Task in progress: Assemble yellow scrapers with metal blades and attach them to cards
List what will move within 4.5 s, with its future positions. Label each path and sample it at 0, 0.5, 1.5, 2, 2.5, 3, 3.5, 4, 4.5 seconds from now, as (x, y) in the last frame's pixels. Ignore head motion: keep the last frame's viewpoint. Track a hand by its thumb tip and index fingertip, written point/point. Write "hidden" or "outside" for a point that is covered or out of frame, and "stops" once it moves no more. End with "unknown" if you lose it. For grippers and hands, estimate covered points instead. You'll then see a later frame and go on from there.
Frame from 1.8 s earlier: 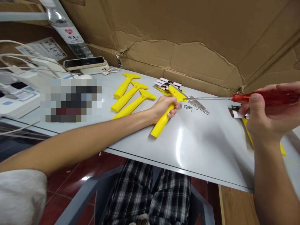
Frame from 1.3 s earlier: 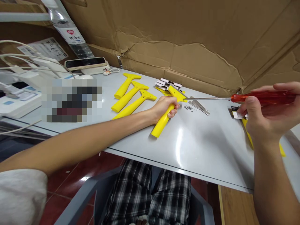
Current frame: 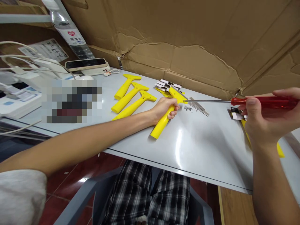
red-handled screwdriver: (242, 101) (242, 102) (241, 105) (242, 104) (242, 104) (241, 103) (239, 101) (241, 93) (213, 104)
right hand: (244, 102)/(272, 90) (251, 102)/(269, 96) (248, 103)/(269, 90) (246, 104)/(270, 91) (246, 101)/(269, 92) (240, 105)/(267, 88) (232, 110)/(266, 88) (248, 95)/(266, 95) (213, 107)/(223, 109)

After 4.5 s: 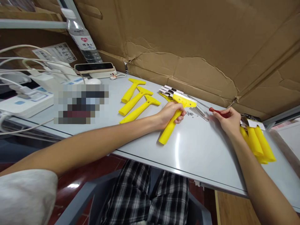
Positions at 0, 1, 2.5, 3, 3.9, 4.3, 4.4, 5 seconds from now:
yellow scraper: (174, 119) (175, 123) (177, 122) (175, 122) (180, 122) stops
red-handled screwdriver: (212, 110) (205, 111) stops
left hand: (185, 111)/(182, 109) (186, 115)/(185, 116) (187, 116)/(187, 108) (188, 112)/(189, 107) (189, 121)/(191, 122) stops
right hand: (213, 113)/(221, 115) (195, 120)/(192, 118) (199, 128)/(197, 128) (202, 116)/(207, 117) (199, 121)/(200, 123) (198, 121)/(197, 123) stops

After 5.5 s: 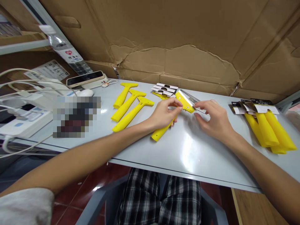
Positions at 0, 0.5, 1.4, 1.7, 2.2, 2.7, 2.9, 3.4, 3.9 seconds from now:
yellow scraper: (170, 121) (168, 117) (167, 108) (167, 106) (169, 111) (173, 118) (173, 121) (174, 127) (175, 130)
metal scraper blade: (187, 99) (186, 101) (181, 94) (181, 93) hidden hidden hidden hidden hidden
left hand: (182, 109)/(182, 108) (182, 116)/(183, 104) (176, 106)/(177, 99) (175, 106)/(179, 99) (181, 107)/(185, 101) (188, 108)/(186, 104) (189, 110)/(185, 105) (194, 115)/(188, 113) (193, 114)/(188, 113)
right hand: (197, 115)/(194, 108) (194, 114)/(192, 109) (195, 113)/(189, 109) (193, 114)/(188, 111) (195, 114)/(190, 117) (197, 109)/(194, 111) (193, 110)/(191, 113) (192, 110)/(189, 112) (190, 108)/(188, 109)

